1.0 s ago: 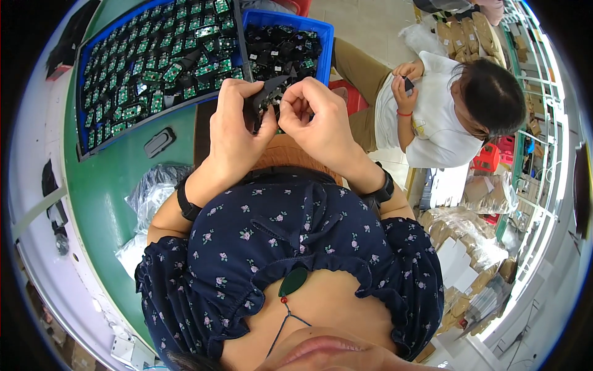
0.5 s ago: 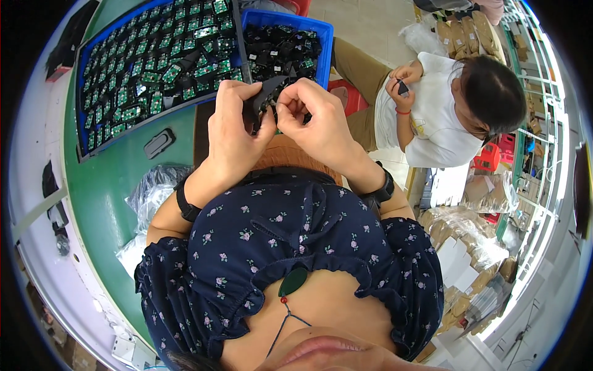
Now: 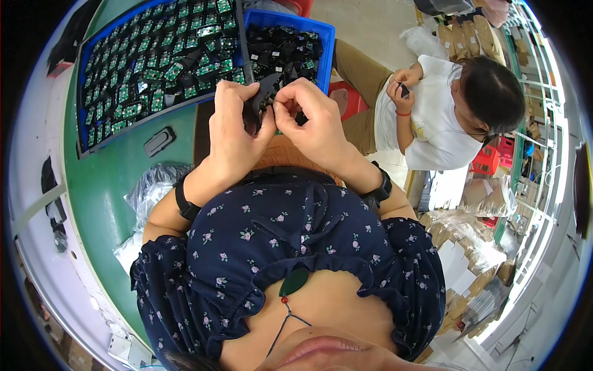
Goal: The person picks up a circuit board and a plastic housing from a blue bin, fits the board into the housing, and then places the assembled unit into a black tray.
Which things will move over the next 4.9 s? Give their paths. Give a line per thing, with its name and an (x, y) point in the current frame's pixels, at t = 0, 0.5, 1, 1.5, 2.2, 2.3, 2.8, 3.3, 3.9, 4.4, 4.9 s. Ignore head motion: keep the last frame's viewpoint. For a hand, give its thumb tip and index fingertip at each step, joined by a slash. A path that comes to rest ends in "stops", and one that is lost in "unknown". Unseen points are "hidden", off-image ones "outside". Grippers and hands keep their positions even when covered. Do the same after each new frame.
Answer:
black plastic housing with circuit board: (262, 100) (260, 88) (259, 86) (197, 92) (173, 93) (170, 96) (162, 104) (172, 108) (209, 121) (221, 123) (141, 100)
left hand: (269, 107)/(258, 85) (246, 95)/(249, 80) (261, 96)/(255, 69) (201, 100)/(193, 77) (185, 115)/(140, 118) (180, 118)/(139, 116) (182, 122)/(133, 131) (182, 131)/(137, 132) (212, 149)/(201, 107) (224, 126)/(228, 111) (144, 93)/(142, 96)
right hand: (280, 105)/(283, 100) (278, 100)/(280, 94) (279, 93)/(279, 90) (229, 78)/(225, 74) (184, 75)/(181, 60) (184, 78)/(180, 66) (168, 88)/(160, 83) (183, 92)/(176, 82) (224, 115)/(221, 86) (229, 124)/(228, 98) (275, 109)/(272, 106)

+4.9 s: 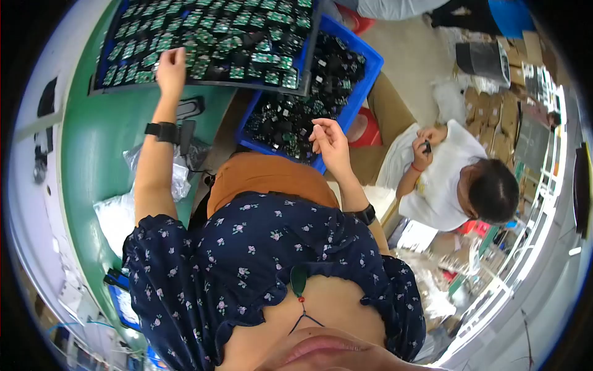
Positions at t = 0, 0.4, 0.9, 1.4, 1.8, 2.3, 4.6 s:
black plastic housing: hidden hidden hidden (304, 118) (290, 130) (298, 136) (341, 114)
green circuit board: hidden hidden hidden hidden hidden (310, 133) (384, 105)
left hand: (183, 49)/(178, 51) (186, 51)/(179, 47) (270, 150)/(274, 144) (290, 126)/(284, 112) (290, 122)/(290, 123) (295, 124)/(299, 129) (347, 131)/(344, 98)
right hand: (317, 127)/(314, 122) (320, 132)/(319, 134) (292, 114)/(297, 106) (307, 121)/(306, 119) (300, 132)/(301, 128) (313, 125)/(311, 124) (383, 122)/(395, 118)

